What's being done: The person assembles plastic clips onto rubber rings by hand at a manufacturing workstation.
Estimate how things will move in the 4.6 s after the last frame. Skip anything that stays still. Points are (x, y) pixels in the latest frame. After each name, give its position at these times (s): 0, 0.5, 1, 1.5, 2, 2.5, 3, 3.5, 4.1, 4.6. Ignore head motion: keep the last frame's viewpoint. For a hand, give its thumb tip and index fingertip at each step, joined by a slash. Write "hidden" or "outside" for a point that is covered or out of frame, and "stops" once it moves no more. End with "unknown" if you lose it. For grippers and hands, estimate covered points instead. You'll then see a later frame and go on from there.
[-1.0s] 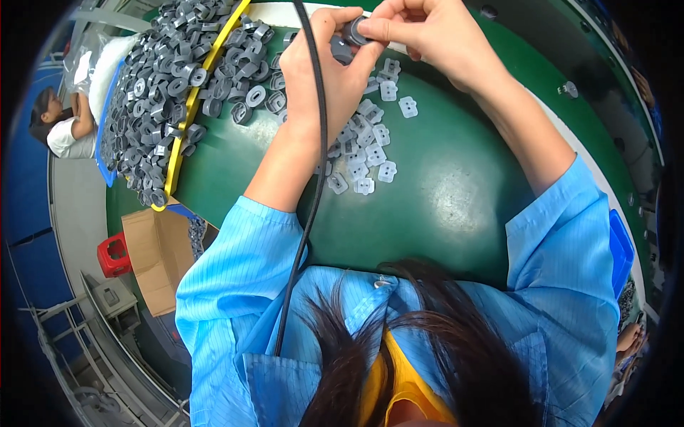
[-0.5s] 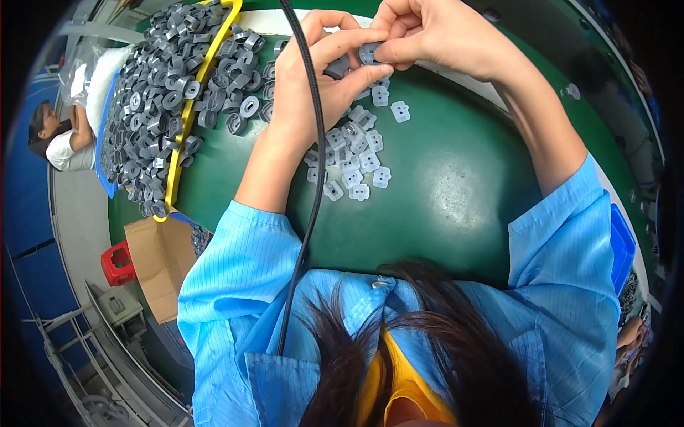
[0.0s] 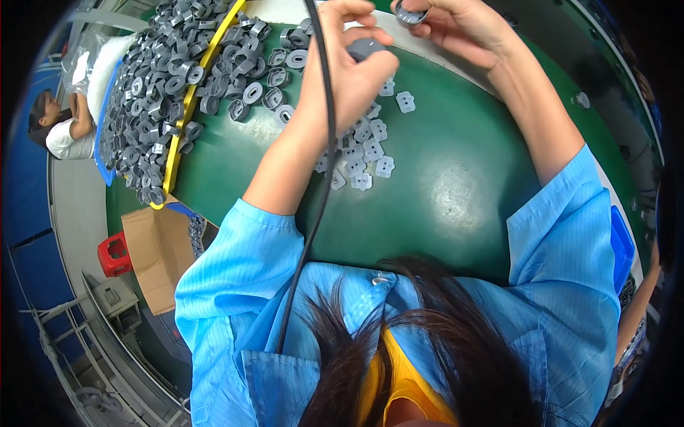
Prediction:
gray rubber ring: (410, 14) hidden hidden hidden hidden (565, 73) stops
gray rubber ring: (364, 49) (333, 39) (362, 22) (350, 26) (366, 31) (365, 20) (354, 32) (358, 30) (364, 38) (380, 36)
translucent plastic clip: (392, 62) (391, 62) (382, 11) (372, 15) (364, 14) (369, 20) (355, 31) (359, 29) (365, 37) (380, 36)
left hand: (386, 48)/(370, 12) (332, 15)/(340, 20) (374, 38)/(361, 14) (371, 34)/(353, 11) (386, 51)/(370, 39) (378, 41)/(357, 11) (378, 40)/(348, 14) (379, 35)/(347, 10) (388, 41)/(361, 14) (387, 52)/(388, 15)
right hand: (398, 4)/(397, 1) (400, 45)/(410, 35) (388, 17)/(389, 20) (376, 9)/(377, 17) (372, 12)/(376, 18) (376, 22)/(383, 18) (364, 28)/(374, 19) (372, 21)/(379, 15) (367, 28)/(367, 28) (389, 43)/(389, 33)

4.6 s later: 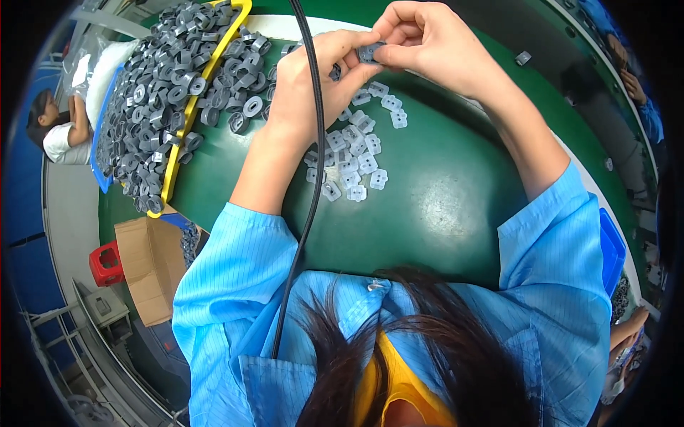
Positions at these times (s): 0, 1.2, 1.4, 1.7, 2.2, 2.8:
gray rubber ring: (335, 72) (327, 38) (338, 42) (359, 43) (362, 47) (364, 50)
translucent plastic clip: hidden (358, 75) (375, 61) (362, 42) (362, 47) (364, 50)
left hand: (377, 67)/(378, 32) (340, 51)/(317, 24) (354, 55)/(328, 30) (365, 60)/(355, 29) (384, 58)/(353, 33) (382, 61)/(360, 33)
right hand: (379, 59)/(379, 49) (356, 80)/(375, 74) (377, 56)/(383, 52) (368, 42)/(368, 37) (367, 48)/(374, 35) (371, 47)/(370, 43)

